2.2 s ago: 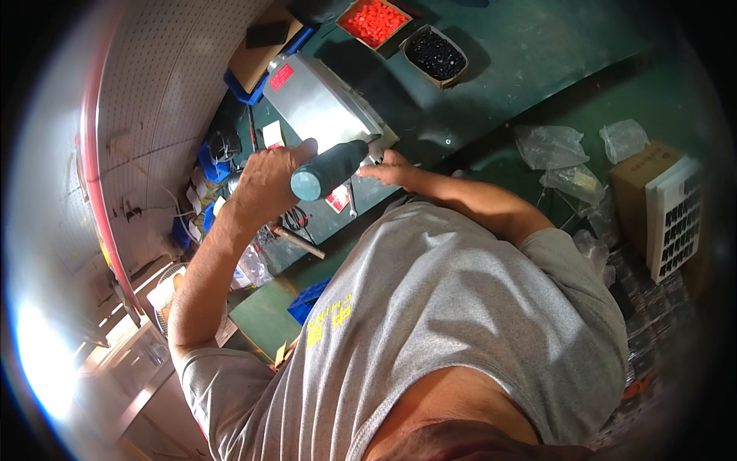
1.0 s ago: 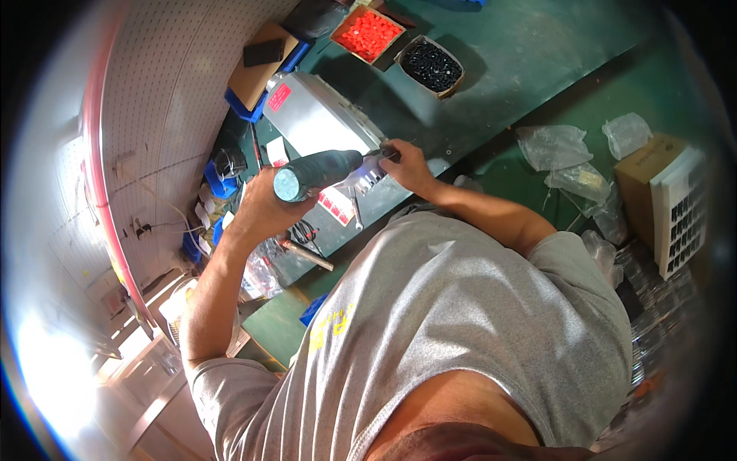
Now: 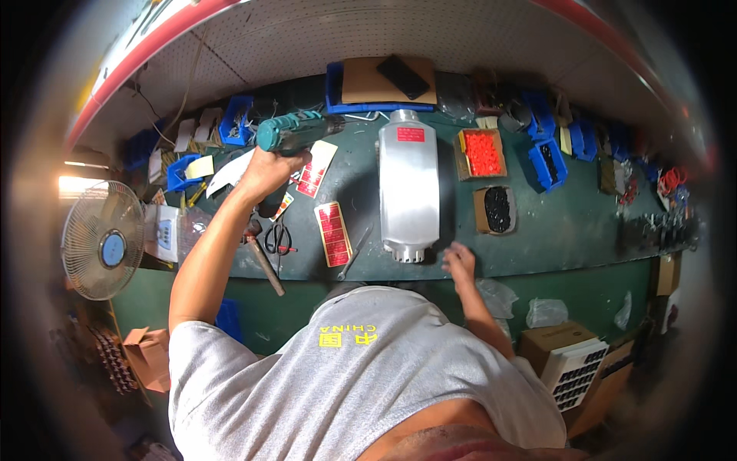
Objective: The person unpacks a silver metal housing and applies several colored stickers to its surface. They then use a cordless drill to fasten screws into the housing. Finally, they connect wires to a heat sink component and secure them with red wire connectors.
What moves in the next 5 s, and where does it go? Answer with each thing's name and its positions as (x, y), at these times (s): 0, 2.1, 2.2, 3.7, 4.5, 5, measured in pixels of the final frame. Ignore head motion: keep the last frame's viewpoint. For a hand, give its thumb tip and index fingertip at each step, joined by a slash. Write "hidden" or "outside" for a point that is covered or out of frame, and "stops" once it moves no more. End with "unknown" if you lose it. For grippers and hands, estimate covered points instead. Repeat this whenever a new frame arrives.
teal cordless drill: (290, 131) (310, 110) (301, 117) (309, 229) stops
silver housing cover with red label: (409, 184) (412, 186) (412, 185) (410, 180) (595, 228) (597, 221)
left hand: (307, 158)/(307, 145) (308, 136)/(314, 121) (305, 143)/(311, 128) (385, 169)/(401, 172) (565, 205)/(572, 209) (564, 216)/(563, 222)
right hand: (446, 253)/(452, 244) (400, 258)/(409, 249) (400, 258)/(408, 249) (398, 261)/(410, 248) (576, 290)/(572, 277) (585, 273)/(582, 269)

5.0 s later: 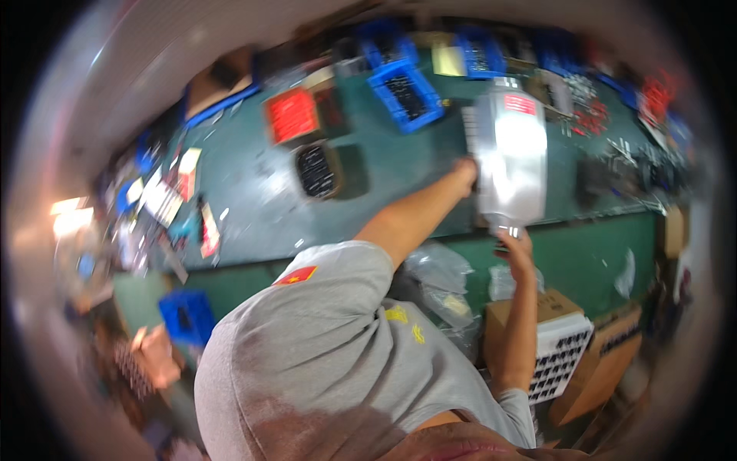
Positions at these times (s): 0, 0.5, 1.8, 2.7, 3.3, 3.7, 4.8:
teal cordless drill: (187, 219) (187, 219) (268, 234) (278, 244) (273, 246) (274, 249) (282, 235)
grey housing base with oval hole: (473, 144) (486, 165) stops
partly used red sticker sheet: (187, 173) (187, 173) (186, 167) (158, 183) (161, 179) (151, 176) (176, 211)
sheet of round stickers: (164, 204) (164, 204) (164, 204) (164, 204) (164, 204) (164, 204) (179, 197)
left hand: (474, 158)/(480, 166) (248, 231)/(236, 215) (198, 184)/(189, 177) (154, 178)/(155, 182) (157, 177)/(152, 183) (149, 175)/(137, 180) (166, 203)/(165, 201)
right hand: (502, 233)/(505, 227) (490, 246)/(486, 246) (269, 215)/(278, 207) (296, 228)/(308, 217) (294, 229)/(301, 217) (293, 232)/(301, 220) (285, 218)/(294, 208)

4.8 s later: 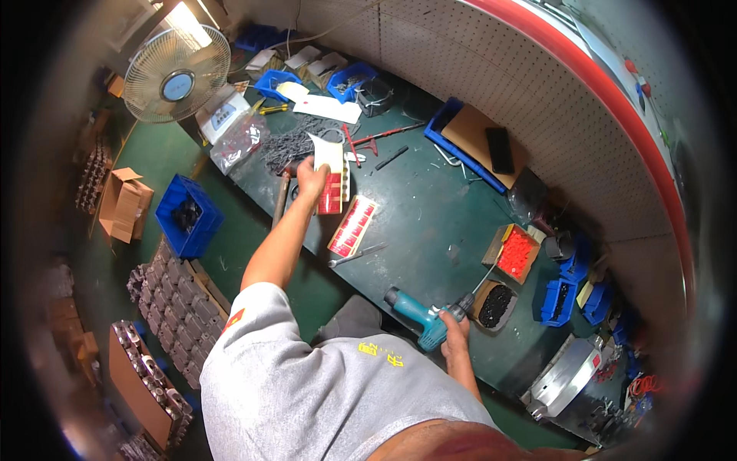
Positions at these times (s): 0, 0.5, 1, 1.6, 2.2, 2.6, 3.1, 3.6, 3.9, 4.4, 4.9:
teal cordless drill: (424, 319) (410, 320) (395, 311) (439, 367) (474, 413) (473, 394) (456, 368) (433, 348) (428, 339) (411, 323) (416, 321)
partly used red sticker sheet: (330, 184) (316, 116) (313, 103) (501, 245) (526, 343) stops
sheet of round stickers: (344, 175) (330, 131) (321, 100) (527, 229) (521, 335) stops
long white backing sheet: (327, 108) (348, 110) (341, 111) (547, 206) (507, 367) stops
left hand: (327, 163)/(324, 159) (311, 98)/(314, 99) (301, 93)/(297, 98) (506, 215)/(508, 208) (526, 328)/(529, 314) (430, 337)/(432, 330) (323, 238)/(314, 227) (295, 158)/(286, 140) (290, 154)/(283, 140) (281, 145)/(271, 139) (273, 132)/(268, 127)
right hand: (442, 313)/(448, 308) (431, 316)/(438, 314) (410, 310)/(417, 311) (453, 368)/(456, 368) (485, 416)/(485, 413) (483, 403)/(486, 400) (473, 374)/(479, 369) (449, 353)/(460, 352) (445, 342)/(456, 342) (432, 324)/(443, 324) (428, 322)/(437, 326)

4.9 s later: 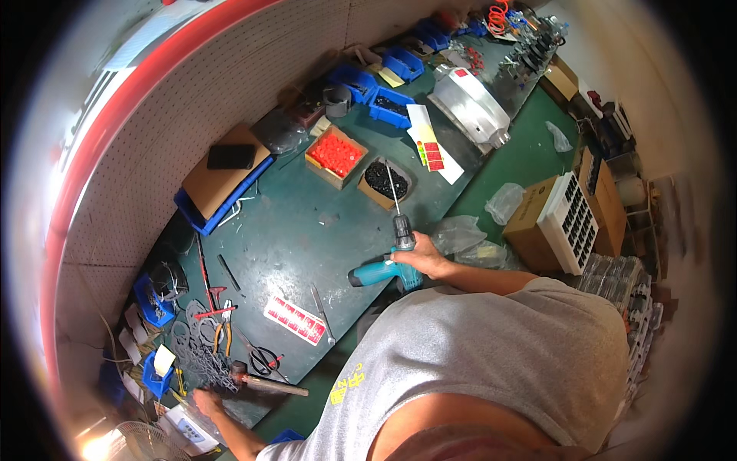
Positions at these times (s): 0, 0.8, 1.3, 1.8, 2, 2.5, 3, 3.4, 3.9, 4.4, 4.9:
teal cordless drill: (391, 270) (393, 271) (388, 273) (388, 272) (389, 272) (389, 275) (397, 267) (401, 263) (395, 263) (390, 267) (445, 224)
bunch of thin grey gaskets: (205, 369) (204, 381) (185, 393) (173, 393) (168, 395) (144, 406) (138, 399) (129, 407) (109, 422) (97, 388) (179, 212)
left hand: (204, 385)/(199, 389) (186, 393)/(188, 395) (173, 397)/(174, 403) (154, 392)/(154, 398) (152, 396)/(154, 403) (154, 401)/(151, 404) (146, 396)/(144, 398) (143, 399)/(148, 405) (118, 413)/(120, 415) (101, 396)/(97, 396) (190, 221)/(187, 219)
right hand: (394, 258)/(398, 248) (396, 253)/(396, 241) (392, 253)/(391, 243) (392, 253)/(390, 243) (393, 253)/(391, 242) (392, 258)/(396, 249) (403, 251)/(404, 242) (405, 245)/(404, 236) (399, 243)/(397, 233) (398, 250)/(395, 238) (447, 214)/(451, 209)

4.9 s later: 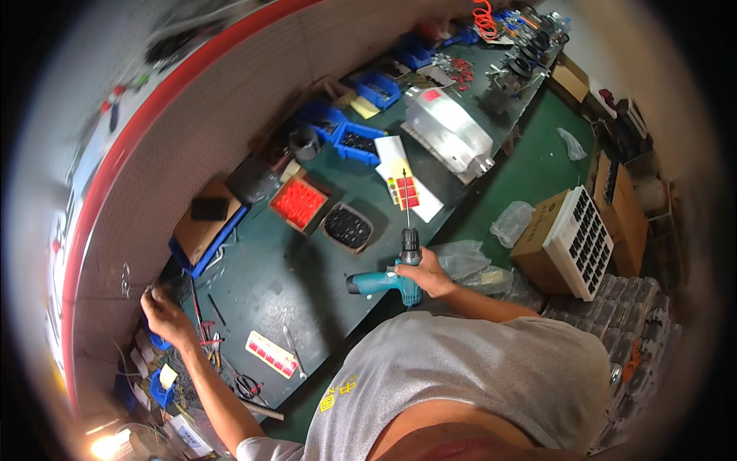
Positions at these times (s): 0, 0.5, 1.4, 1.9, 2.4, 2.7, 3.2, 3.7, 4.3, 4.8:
teal cordless drill: (391, 281) (487, 206) (532, 151) (521, 120) (429, 223) (395, 250) (407, 239) stops
silver housing cover with red label: (450, 130) (450, 130) (450, 130) (450, 130) (450, 130) (450, 130) (448, 131) (445, 138) (432, 124) (376, 179)
bunch of thin grey gaskets: (144, 285) (359, 78) (386, 76) hidden hidden hidden (409, 94) stops
left hand: (156, 288)/(156, 284) (355, 57)/(350, 69) (396, 67)/(388, 67) (501, 129)/(487, 111) (431, 243)/(415, 237) (396, 273)/(383, 269) (400, 103)/(384, 102) (404, 95)/(396, 102) (384, 76)/(373, 83) (339, 133)/(325, 138)
right hand: (398, 268)/(405, 261) (493, 201)/(494, 196) (539, 148)/(537, 145) (514, 114)/(508, 112) (479, 155)/(467, 156) (496, 171)/(493, 175) (484, 169)/(478, 176) (490, 164)/(483, 171) (489, 155)/(480, 161) (420, 209)/(415, 214)

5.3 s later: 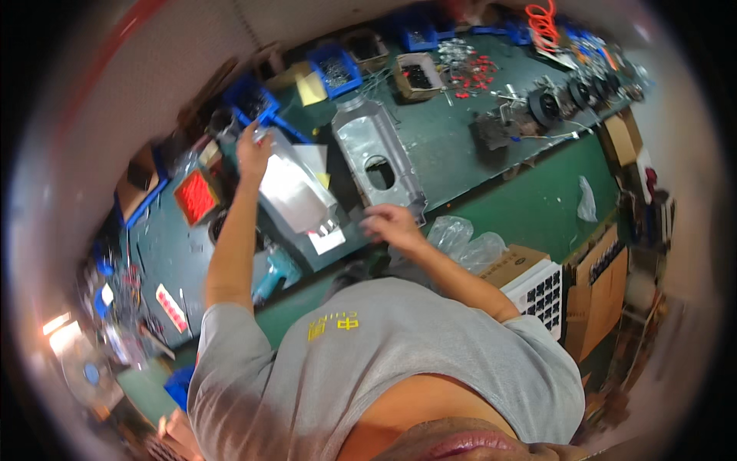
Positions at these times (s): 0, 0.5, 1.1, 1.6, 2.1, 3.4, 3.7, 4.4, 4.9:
grey housing base with oval hole: (378, 164) (386, 162) (382, 172) (372, 160) (356, 157) stops
finned heat sink unit with fan and wires: (515, 119) (515, 119) (515, 119) (515, 119) (515, 119) (477, 162) (424, 160) (383, 155) (383, 154)
left hand: (271, 136)/(259, 124) (381, 215)/(363, 214) (380, 219)/(370, 212) (382, 201)/(374, 195) (417, 151)/(397, 131) (435, 164)/(431, 162) (386, 206)/(382, 200) (364, 213)/(361, 206) (358, 205)/(354, 199)
right hand: (372, 220)/(369, 212) (409, 222)/(407, 228) (407, 224)/(402, 226) (407, 196)/(400, 202) (505, 159)/(479, 169) (498, 156)/(485, 154) (437, 159)/(452, 121) (378, 154)/(403, 114) (401, 142)/(420, 120)

